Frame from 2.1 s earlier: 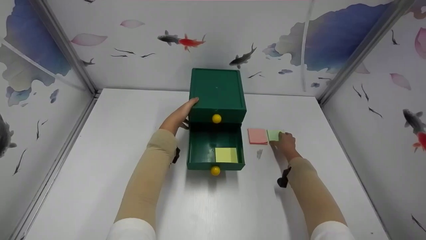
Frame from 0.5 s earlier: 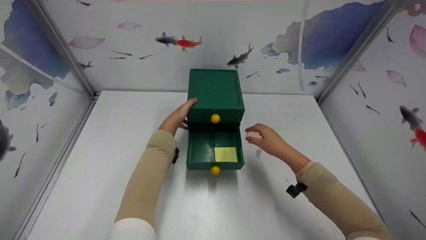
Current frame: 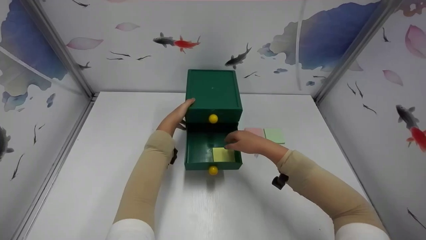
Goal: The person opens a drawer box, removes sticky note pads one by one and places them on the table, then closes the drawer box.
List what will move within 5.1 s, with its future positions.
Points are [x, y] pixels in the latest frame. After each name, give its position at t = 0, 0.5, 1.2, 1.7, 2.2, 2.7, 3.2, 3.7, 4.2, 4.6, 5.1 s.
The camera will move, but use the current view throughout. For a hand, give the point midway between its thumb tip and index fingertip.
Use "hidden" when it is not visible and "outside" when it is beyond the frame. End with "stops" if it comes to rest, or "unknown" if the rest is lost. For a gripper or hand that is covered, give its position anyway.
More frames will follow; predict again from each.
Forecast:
yellow sticky note pad: [224, 155] [224, 155] [224, 154] [224, 153] [230, 145] [256, 139] [261, 149] [261, 155] [261, 156] [258, 155] [257, 155]
right hand: [228, 146] [223, 153] [227, 151] [227, 152] [235, 142] [260, 135] [265, 144] [262, 151] [261, 157] stops

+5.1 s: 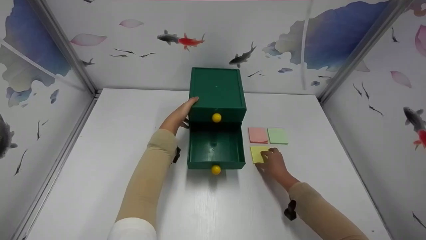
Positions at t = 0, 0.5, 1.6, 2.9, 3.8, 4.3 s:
green drawer with yellow knob: [216, 149] [216, 149] [216, 149] [214, 144] [215, 134] [215, 128]
right hand: [262, 159] [260, 159] [261, 156] [240, 163] [239, 140] [238, 134]

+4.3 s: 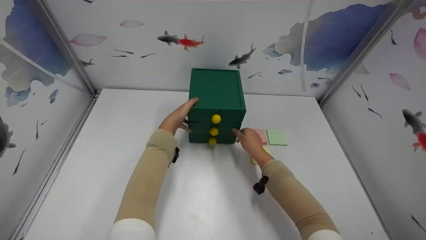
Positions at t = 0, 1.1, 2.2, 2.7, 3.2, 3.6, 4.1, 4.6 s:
green drawer with yellow knob: [213, 139] [213, 139] [212, 153] [214, 156] stops
right hand: [237, 136] [215, 145] [216, 172] [218, 180] [220, 164] [218, 151] [216, 153] [217, 155]

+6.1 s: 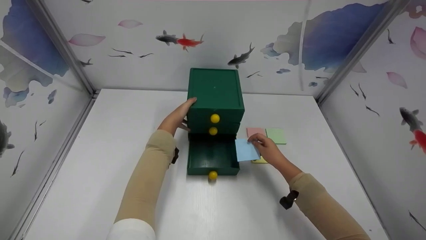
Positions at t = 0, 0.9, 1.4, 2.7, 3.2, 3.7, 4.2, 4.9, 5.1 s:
blue sticky note pad: [248, 149] [280, 151] stops
right hand: [254, 142] [285, 148] [288, 152] [280, 155] [280, 154] [266, 159] [241, 167] [237, 163] [236, 160]

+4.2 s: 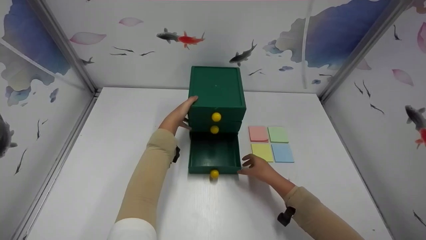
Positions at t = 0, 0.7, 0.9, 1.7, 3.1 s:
green drawer with yellow knob: [215, 154] [214, 152] [213, 149] [214, 142] [213, 137]
right hand: [243, 166] [239, 162] [238, 159] [238, 145] [239, 137]

